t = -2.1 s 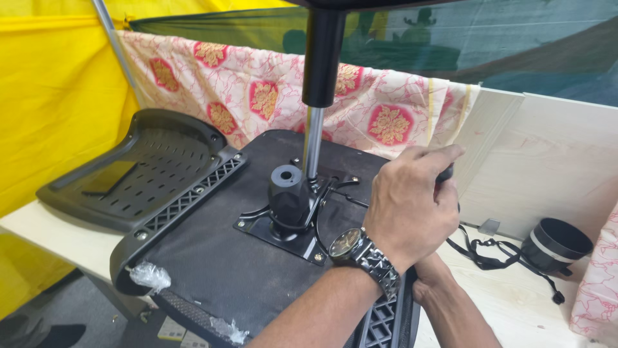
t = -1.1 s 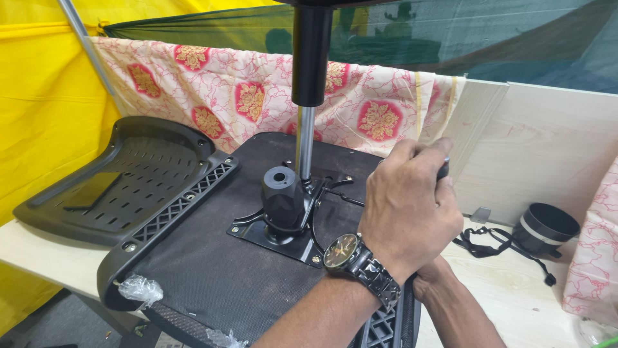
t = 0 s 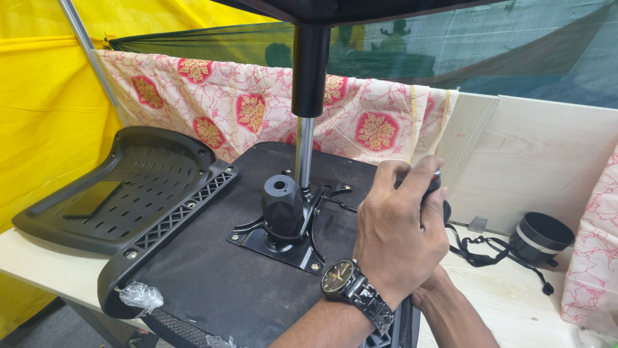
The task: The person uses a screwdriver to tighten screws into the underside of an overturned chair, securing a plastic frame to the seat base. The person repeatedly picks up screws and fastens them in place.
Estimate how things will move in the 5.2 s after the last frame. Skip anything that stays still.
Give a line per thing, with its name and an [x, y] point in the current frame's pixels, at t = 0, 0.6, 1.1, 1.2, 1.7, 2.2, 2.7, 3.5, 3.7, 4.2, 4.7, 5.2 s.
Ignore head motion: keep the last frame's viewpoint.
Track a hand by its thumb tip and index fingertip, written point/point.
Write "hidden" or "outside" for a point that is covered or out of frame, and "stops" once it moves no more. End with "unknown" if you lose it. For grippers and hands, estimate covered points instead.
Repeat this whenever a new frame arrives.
black and red screwdriver: [429, 193] [435, 191] [414, 192] [413, 195] [437, 194] [439, 201] [439, 205] [438, 200] [426, 191] [403, 187] [423, 200] [410, 195]
left hand: [440, 195]/[438, 164] [444, 191]/[451, 152] [424, 186]/[430, 149] [437, 201]/[423, 158] [463, 198]/[446, 169] [466, 201]/[474, 164] [459, 211]/[470, 163] [450, 206]/[454, 173] [451, 204]/[433, 166] [430, 194]/[412, 161] [446, 214]/[446, 170] [426, 202]/[428, 163]
right hand: [388, 222]/[377, 231] [387, 225]/[374, 228] [388, 244]/[381, 246] [392, 246]/[384, 248] [390, 237]/[381, 240] [389, 238]/[378, 242] [386, 239]/[377, 243] [389, 234]/[379, 237] [387, 234]/[377, 241] [388, 245]/[379, 245] [386, 230]/[372, 236] [384, 244]/[373, 245]

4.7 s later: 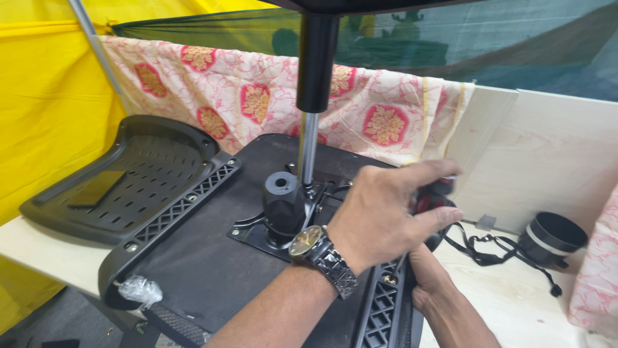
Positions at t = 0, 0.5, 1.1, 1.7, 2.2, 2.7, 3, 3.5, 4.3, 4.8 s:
black and red screwdriver: [431, 201] [417, 195] [430, 208] [430, 201] [422, 192] [421, 190] [429, 195] [444, 203] [436, 206] hidden
left hand: [455, 217]/[457, 170] [434, 203]/[438, 162] [449, 218]/[450, 172] [446, 215]/[446, 169] [437, 195]/[431, 154] [441, 202]/[438, 161] [441, 207]/[459, 172] [458, 218]/[477, 184] [460, 178]/[446, 210] [430, 158]/[438, 209]
right hand: [392, 227]/[377, 233] [389, 240]/[378, 241] [391, 229]/[377, 241] [392, 241]/[378, 245] [391, 245]/[382, 246] [391, 242]/[380, 245] [392, 241]/[383, 244] [393, 229]/[383, 237] [394, 232]/[385, 242] [395, 223]/[383, 226]

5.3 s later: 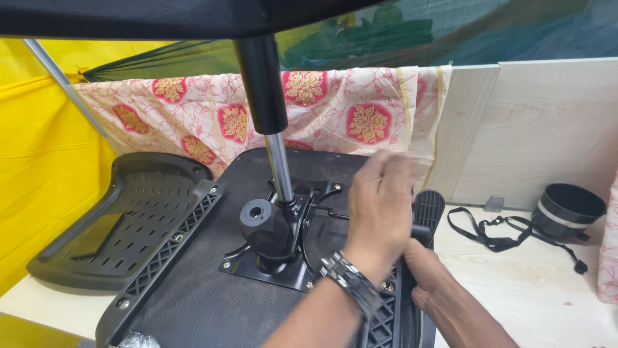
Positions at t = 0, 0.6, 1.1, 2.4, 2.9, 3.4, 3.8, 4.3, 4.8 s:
black and red screwdriver: hidden hidden [373, 207] [367, 214] [357, 218] [360, 218] [350, 219] [354, 223] [355, 219]
left hand: [402, 154]/[415, 169] [472, 204]/[442, 236] [385, 170]/[402, 205] [373, 161]/[362, 183] [354, 160]/[348, 184] [349, 154]/[346, 180] [335, 155]/[333, 182] [334, 160]/[334, 188] [329, 154]/[331, 183]
right hand: [386, 241]/[378, 243] [398, 229]/[383, 230] [377, 236]/[366, 241] [382, 243]/[378, 247] [381, 238]/[376, 252] [389, 241]/[375, 257] [385, 251]/[371, 268] [377, 251]/[368, 267] [373, 260]/[368, 268]

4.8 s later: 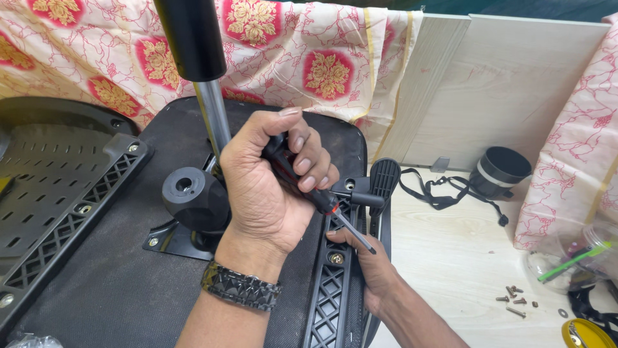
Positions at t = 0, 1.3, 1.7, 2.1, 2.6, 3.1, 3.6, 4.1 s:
black and red screwdriver: [316, 195] [306, 209] [295, 206] [287, 225] [323, 217] [346, 212] [347, 207] [343, 171]
left hand: [283, 109]/[285, 148] [254, 127]/[266, 163] [230, 110]/[257, 156] [282, 145]/[279, 159] [302, 150]/[303, 161] [326, 149]/[326, 160] [333, 141]/[331, 149] [364, 137]/[357, 139]
right hand: [331, 233]/[325, 241] [335, 216]/[326, 226] [330, 201]/[314, 213] [332, 197]/[320, 207] [342, 198]/[330, 209] [350, 187]/[330, 200] [387, 182]/[390, 176] [352, 190]/[359, 134]

